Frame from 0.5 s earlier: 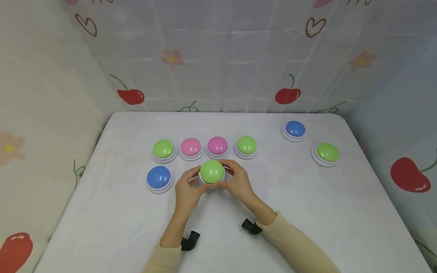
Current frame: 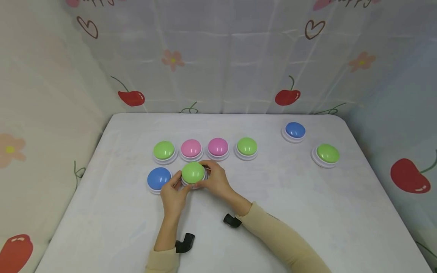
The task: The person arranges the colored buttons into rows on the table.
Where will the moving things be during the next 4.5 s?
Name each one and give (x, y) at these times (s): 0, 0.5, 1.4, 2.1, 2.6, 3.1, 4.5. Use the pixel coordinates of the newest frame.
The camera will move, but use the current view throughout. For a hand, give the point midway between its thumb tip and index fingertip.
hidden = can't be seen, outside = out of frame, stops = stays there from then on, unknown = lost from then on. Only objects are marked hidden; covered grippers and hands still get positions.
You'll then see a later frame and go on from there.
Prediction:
green button with white base: (327, 155) (327, 155) (327, 155) (327, 155) (327, 155) (327, 154) (306, 160)
left hand: (188, 178) (184, 181) (180, 182) (226, 184) (264, 178) (274, 175) (264, 172)
right hand: (198, 174) (196, 177) (196, 177) (297, 160) (338, 154) (333, 155) (313, 159)

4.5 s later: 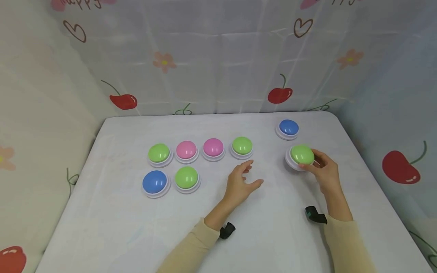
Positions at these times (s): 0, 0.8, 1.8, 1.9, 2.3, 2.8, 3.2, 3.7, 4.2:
green button with white base: (300, 156) (244, 173) (218, 176) stops
left hand: (260, 171) (240, 174) (215, 179) (215, 178) (215, 178) (214, 178) (215, 178) (223, 177) (265, 184)
right hand: (307, 156) (249, 173) (224, 175) (223, 175) (223, 175) (223, 176) (223, 175) (243, 160) (301, 124)

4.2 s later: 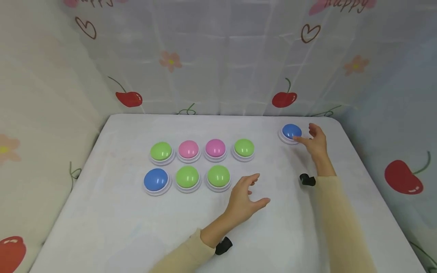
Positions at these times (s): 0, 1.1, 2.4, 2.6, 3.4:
blue button with white base: (291, 133) (291, 134) (261, 175) (257, 176) (252, 177)
left hand: (266, 187) (266, 179) (258, 176) (254, 177) (249, 179)
right hand: (305, 129) (298, 134) (267, 174) (262, 176) (257, 178)

